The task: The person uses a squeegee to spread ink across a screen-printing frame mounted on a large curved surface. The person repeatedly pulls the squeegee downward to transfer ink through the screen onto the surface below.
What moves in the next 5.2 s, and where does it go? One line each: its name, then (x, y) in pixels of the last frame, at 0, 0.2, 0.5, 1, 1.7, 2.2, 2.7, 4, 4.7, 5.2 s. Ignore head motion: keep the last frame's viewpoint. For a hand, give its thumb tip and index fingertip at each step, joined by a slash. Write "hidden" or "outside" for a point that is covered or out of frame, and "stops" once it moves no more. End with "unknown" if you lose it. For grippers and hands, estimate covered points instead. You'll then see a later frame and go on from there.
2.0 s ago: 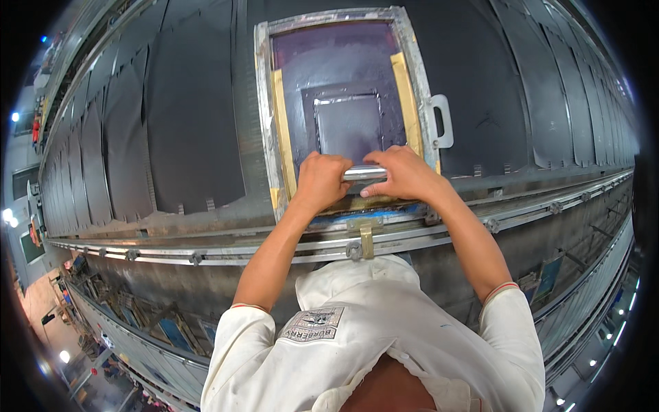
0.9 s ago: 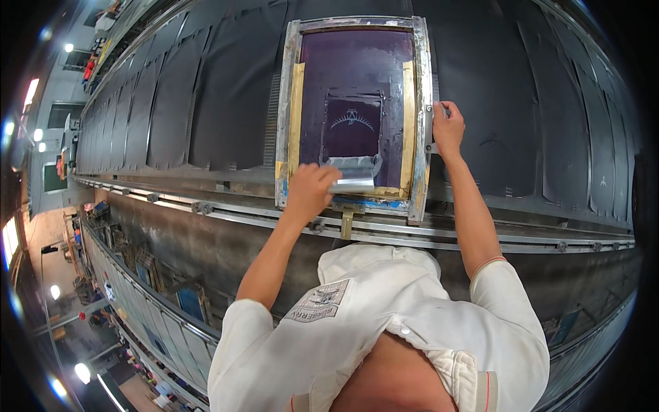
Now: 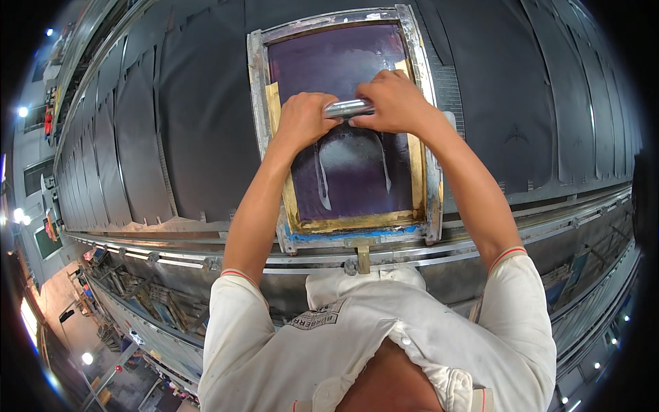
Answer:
metal-handled squeegee: (346, 109) (341, 134) (346, 194) (341, 136) (331, 109) (350, 195) (323, 129) (373, 132) (368, 203) (368, 180)
left hand: (336, 121)/(334, 111) (331, 143)/(332, 136) (331, 194)/(335, 184) (326, 144)/(331, 135) (321, 120)/(320, 110) (336, 197)/(338, 188) (308, 147)/(314, 137) (365, 149)/(359, 138) (352, 207)/(356, 201) (348, 181)/(354, 173)
right hand: (360, 114)/(366, 100) (363, 139)/(361, 131) (365, 190)/(361, 182) (363, 142)/(358, 132) (351, 117)/(351, 108) (364, 197)/(362, 183) (427, 116)/(434, 115) (411, 125)/(415, 109) (388, 205)/(387, 197) (388, 178)/(382, 170)

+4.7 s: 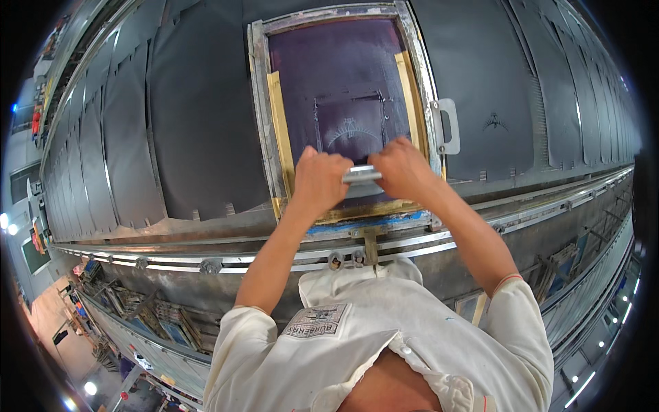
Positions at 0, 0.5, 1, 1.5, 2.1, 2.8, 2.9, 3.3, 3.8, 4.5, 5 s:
metal-handled squeegee: (360, 175) (359, 151) (382, 180) (421, 137) (407, 151) (354, 91) (352, 88) (364, 164) (405, 171) (418, 151) (411, 152)
screen-printing frame with purple mesh: (347, 115) (347, 115) (347, 115) (347, 115) (347, 115) (347, 115) (347, 115) (347, 115) (347, 115) (338, 85) (339, 86)
left hand: (344, 180)/(347, 172) (339, 153)/(345, 143) (367, 188)/(377, 173) (415, 143)/(413, 137) (402, 157)/(400, 145) (344, 104)/(337, 97) (343, 101)/(336, 93) (346, 165)/(346, 160) (390, 177)/(399, 164) (415, 150)/(414, 141) (409, 153)/(408, 142)
right hand: (381, 177)/(379, 168) (379, 149)/(373, 140) (400, 181)/(398, 173) (431, 141)/(428, 140) (417, 149)/(415, 146) (371, 99)/(373, 91) (368, 96)/(370, 88) (380, 164)/(380, 154) (478, 100)/(484, 91) (471, 96)/(472, 88) (471, 97)/(473, 87)

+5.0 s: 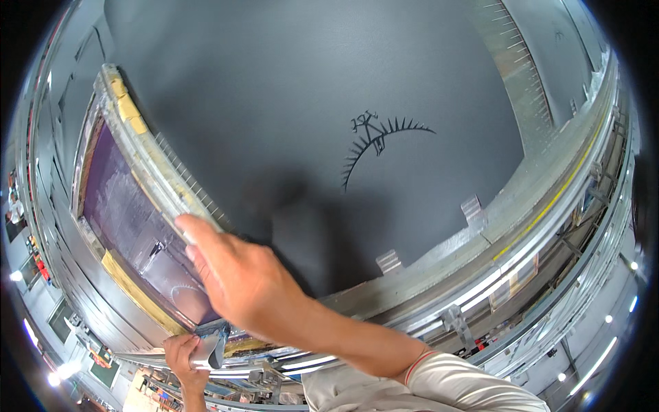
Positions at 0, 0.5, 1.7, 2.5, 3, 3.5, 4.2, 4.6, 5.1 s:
metal-handled squeegee: (209, 347) (226, 401) (202, 400) (190, 378) (179, 365) (206, 411) (174, 397) (125, 369) (173, 398)
screen-printing frame with purple mesh: (152, 227) (176, 284) (153, 330) (159, 328) (153, 334) (156, 372) (133, 404) stops
left hand: (205, 353)/(195, 341) (221, 401)/(213, 399) (196, 400)/(191, 398) (201, 388)/(195, 383) (194, 374)/(190, 366) (198, 409)/(194, 407) (168, 394)/(162, 391) (129, 373)/(127, 371) (171, 397)/(168, 396)
right hand: (198, 258)/(191, 214) (176, 358)/(182, 335) (161, 378)/(161, 362) (168, 347)/(169, 325) (161, 336)/(166, 315) (171, 391)/(176, 374) (179, 398)/(175, 398) (136, 374)/(132, 372) (183, 402)/(178, 401)

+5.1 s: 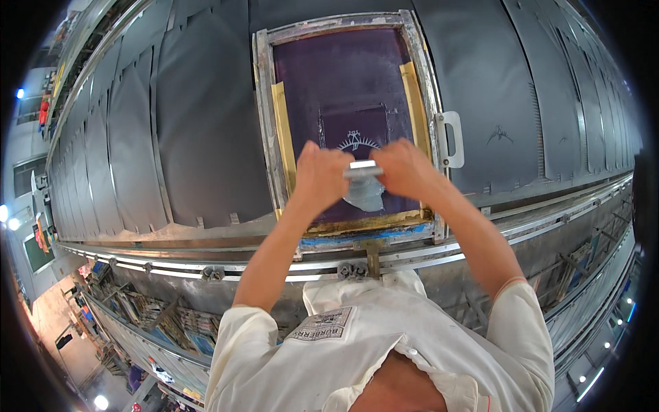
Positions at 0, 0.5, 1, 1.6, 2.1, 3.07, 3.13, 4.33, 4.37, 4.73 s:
metal-handled squeegee: (361, 169) (365, 164) (355, 109) (334, 191) (360, 170) (351, 123) (350, 111) (354, 114) (358, 133) (357, 144)
screen-printing frame with purple mesh: (350, 126) (350, 126) (352, 128) (323, 121) (352, 126) (340, 121) (340, 121) (340, 121) (340, 121) (347, 125)
left hand: (348, 173)/(347, 170) (352, 167)/(350, 164) (343, 125)/(346, 117) (316, 196)/(323, 186) (348, 177)/(345, 168) (338, 134)/(334, 127) (338, 119)/(334, 114) (342, 130)/(340, 123) (344, 141)/(342, 133) (341, 152)/(340, 146)
right hand: (380, 171)/(381, 165) (380, 167)/(382, 157) (450, 104)/(452, 109) (422, 95)/(427, 101) (438, 102)/(442, 107) (373, 139)/(375, 131) (370, 119)/(372, 112) (373, 129)/(373, 120) (376, 140)/(375, 131) (416, 117)/(426, 105)

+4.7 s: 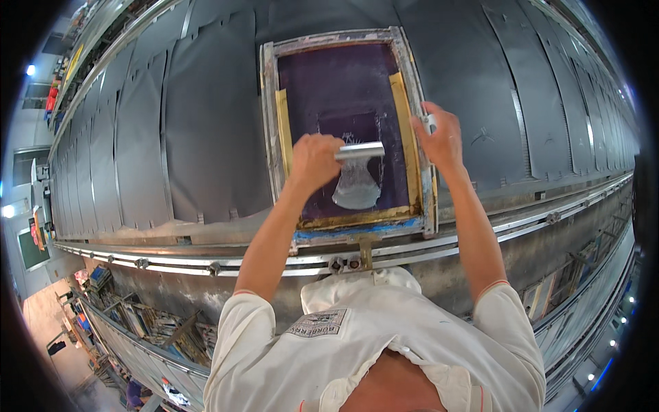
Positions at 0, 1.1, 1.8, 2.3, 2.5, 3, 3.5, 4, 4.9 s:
metal-handled squeegee: (355, 151) (346, 212) (336, 131) (339, 142) (343, 130) (344, 161) (341, 132) (348, 143) (334, 213)
screen-printing frame with purple mesh: (347, 134) (335, 139) (337, 145) (337, 145) (337, 145) (337, 145) (337, 145) (337, 145) (334, 149)
left hand: (341, 158)/(340, 152) (332, 217)/(337, 210) (327, 140)/(324, 131) (327, 152)/(324, 146) (329, 138)/(329, 133) (332, 167)/(330, 160) (331, 141)/(327, 134) (332, 151)/(331, 144) (322, 219)/(328, 207)
right hand: (410, 128)/(419, 117) (418, 122)/(421, 125) (351, 136)/(352, 128) (357, 149)/(357, 141) (359, 137)/(359, 129) (360, 166)/(361, 157) (358, 142)/(359, 133) (429, 123)/(438, 121) (406, 125)/(409, 127)

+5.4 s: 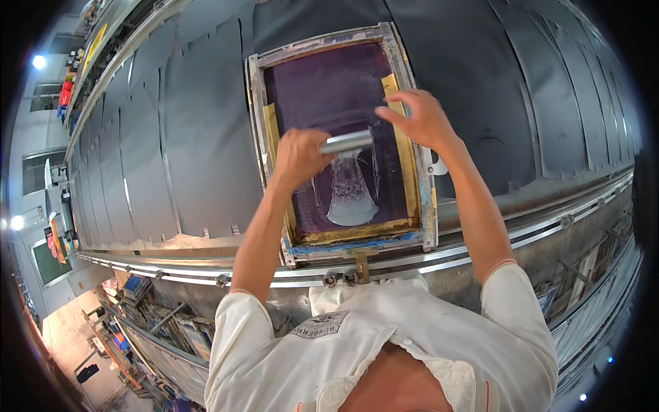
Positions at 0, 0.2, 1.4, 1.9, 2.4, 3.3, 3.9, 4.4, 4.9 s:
metal-handled squeegee: (343, 143) (338, 114) (366, 189) (351, 116) (355, 152) (329, 195) (331, 139) (362, 203) (350, 131)
screen-printing frame with purple mesh: (341, 142) (341, 142) (341, 142) (341, 142) (341, 142) (316, 143) stops
left hand: (332, 155)/(327, 143) (329, 127)/(324, 115) (346, 195)/(350, 184) (341, 127)/(335, 118) (340, 161)/(337, 156) (315, 199)/(318, 185) (323, 153)/(314, 142) (346, 209)/(347, 200) (337, 139)/(334, 132)
right hand: (383, 108)/(390, 104) (353, 124)/(357, 114) (383, 192)/(381, 183) (366, 124)/(367, 116) (405, 113)/(418, 102) (400, 101)/(406, 107) (353, 127)/(363, 116) (379, 200)/(377, 192) (366, 132)/(367, 125)

